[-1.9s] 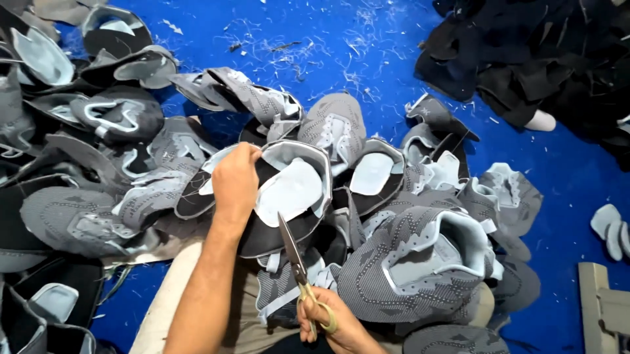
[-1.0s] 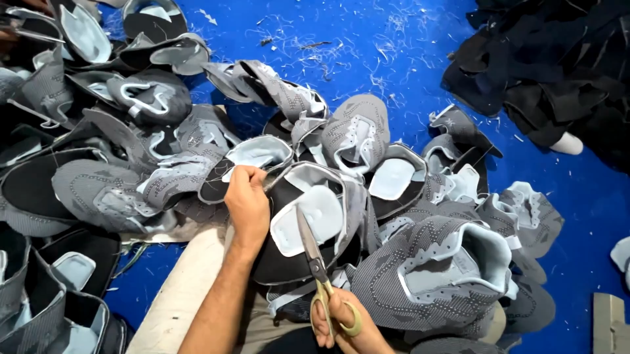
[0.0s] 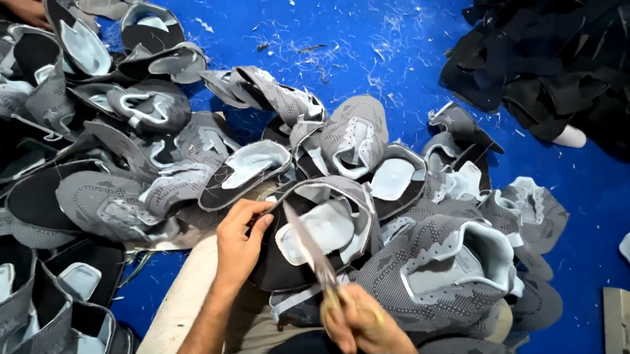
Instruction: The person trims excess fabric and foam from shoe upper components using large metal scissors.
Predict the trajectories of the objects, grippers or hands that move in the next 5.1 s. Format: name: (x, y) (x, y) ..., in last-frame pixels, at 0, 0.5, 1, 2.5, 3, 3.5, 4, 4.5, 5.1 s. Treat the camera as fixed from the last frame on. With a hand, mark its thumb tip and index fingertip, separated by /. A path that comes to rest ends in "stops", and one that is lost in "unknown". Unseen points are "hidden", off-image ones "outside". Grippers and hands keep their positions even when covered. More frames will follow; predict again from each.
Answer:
large metal scissors with brass handles: (326, 275) (334, 276) (333, 290) (318, 314) (319, 303) (310, 305) (312, 308) (351, 323) (328, 295)
grey knit shoe upper: (315, 232) (314, 226) (314, 226) (303, 227) (325, 225) (305, 212) (309, 215) (299, 224) (301, 217)
left hand: (269, 216)/(269, 204) (205, 197)/(207, 192) (169, 215)/(162, 210) (397, 247)/(378, 213) (347, 238)/(353, 215) (247, 189)/(245, 188) (266, 197)/(259, 190) (265, 282)/(279, 273) (288, 256)/(252, 209)
right hand: (356, 312)/(341, 325) (339, 300)/(336, 324) (329, 318)/(329, 335) (304, 332)/(309, 334) (309, 333)/(314, 337) (301, 342)/(307, 344) (304, 343)/(307, 342) outside/(340, 346) (319, 329)/(320, 335)

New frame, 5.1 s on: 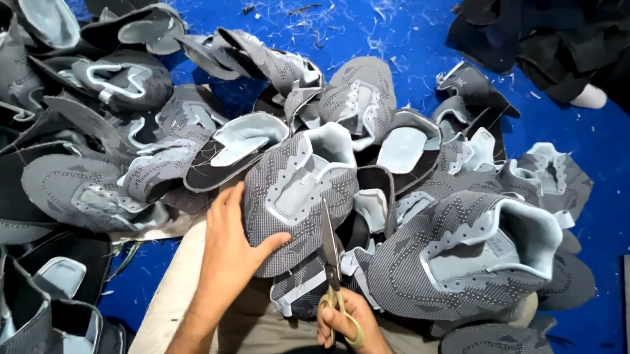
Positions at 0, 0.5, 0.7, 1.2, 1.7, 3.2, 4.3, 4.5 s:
large metal scissors with brass handles: (333, 275) (339, 266) (333, 262) (304, 242) (304, 245) (312, 277) (298, 257) (298, 257)
grey knit shoe upper: (298, 195) (192, 150) (191, 163) (190, 168) (203, 172) (192, 157) (227, 176) (228, 176)
left hand: (286, 235)/(242, 185) (172, 214)/(160, 170) (182, 224)/(162, 184) (195, 248)/(175, 205) (199, 249)/(183, 198) (193, 230)/(172, 192) (231, 250)/(220, 223) (230, 249)/(218, 222)
right hand: (325, 311)/(326, 318) (331, 301)/(329, 305) (318, 299)/(319, 297) (273, 287)/(314, 263) (281, 277)/(307, 265) (303, 312)/(309, 304) (284, 288)/(319, 285) (285, 290)/(319, 286)

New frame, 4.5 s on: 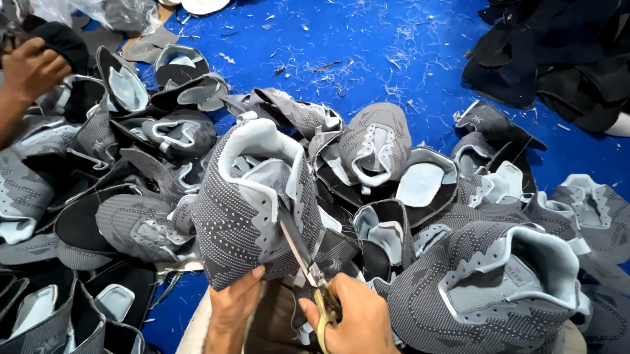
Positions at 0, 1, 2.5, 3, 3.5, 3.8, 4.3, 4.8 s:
large metal scissors with brass handles: (315, 276) (369, 329) (365, 309) (358, 315) (358, 316) (359, 315) (359, 297) (390, 313)
grey knit shoe upper: (256, 205) (293, 228) (313, 198) (316, 198) (318, 197) (317, 199) (314, 198) (275, 213)
left hand: (256, 272)/(246, 246) (294, 297)/(306, 263) (318, 261)/(305, 214) (318, 252)/(315, 231) (312, 237)/(308, 232) (314, 239)/(307, 235) (281, 222)/(271, 205) (233, 241)/(225, 214)
right hand: (303, 307)/(335, 304) outside (356, 345)/(360, 349) outside (394, 353)/outside outside (374, 330)/(365, 346) (390, 334)/(378, 326)

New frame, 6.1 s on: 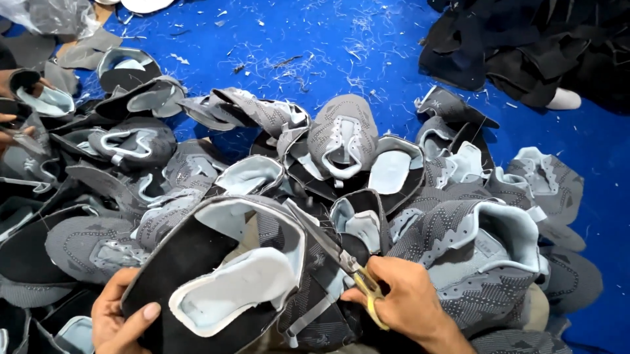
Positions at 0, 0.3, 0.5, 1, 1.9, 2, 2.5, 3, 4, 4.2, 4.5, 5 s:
large metal scissors with brass handles: (348, 263) (346, 268) (370, 269) (334, 299) (350, 294) (361, 311) (348, 314) (338, 317) (359, 337) (348, 321) (379, 320) (344, 308)
grey knit shoe upper: (224, 278) (248, 273) (259, 270) (292, 262) (281, 250) (274, 249) (274, 239) (279, 241) (310, 235) (304, 234) (221, 213) (300, 236)
right hand: (343, 301)/(379, 285) (341, 310)/(374, 291) (347, 296)/(367, 290) (347, 312)/(353, 306) (366, 329)/(335, 317) (380, 353)/(358, 353) unknown

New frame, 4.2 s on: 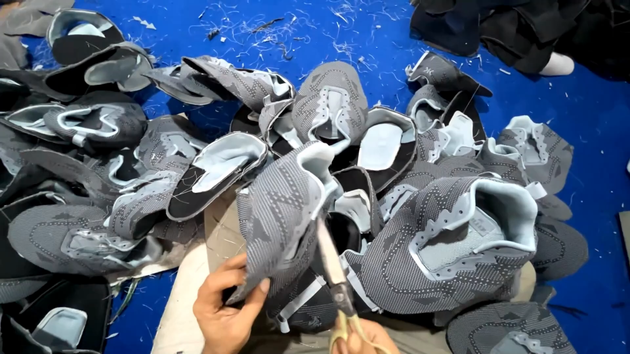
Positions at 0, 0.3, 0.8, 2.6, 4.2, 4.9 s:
large metal scissors with brass handles: (341, 297) (370, 297) (334, 288) hidden hidden hidden
grey knit shoe upper: (287, 218) (190, 205) (282, 222) (300, 234) hidden hidden
grey knit shoe upper: (217, 173) (217, 173) (217, 173) (217, 173) (251, 128) (313, 106)
left hand: (263, 285)/(243, 278) (235, 317)/(228, 289) (272, 280)/(256, 259) (271, 226)/(245, 203) (185, 185)/(170, 183) (236, 190)/(226, 173)
right hand: (352, 323)/(340, 339) (358, 338)/(349, 323) (327, 330)/(334, 335) unknown

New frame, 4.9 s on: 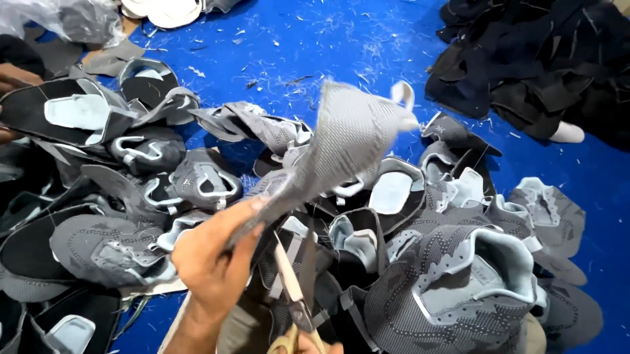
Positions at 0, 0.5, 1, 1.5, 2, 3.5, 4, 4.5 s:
large metal scissors with brass handles: hidden hidden hidden (274, 291) (341, 293) (321, 309) (322, 334) (322, 330)
grey knit shoe upper: (330, 152) (289, 165) (249, 180) (202, 193) (268, 233) (285, 223) stops
left hand: (255, 219)/(249, 203) (239, 242)/(225, 233) (214, 248)/(195, 238) (187, 264)/(167, 254) (234, 252)/(216, 230) (254, 234)/(254, 241) (256, 239)/(255, 246) (251, 246)/(252, 251)

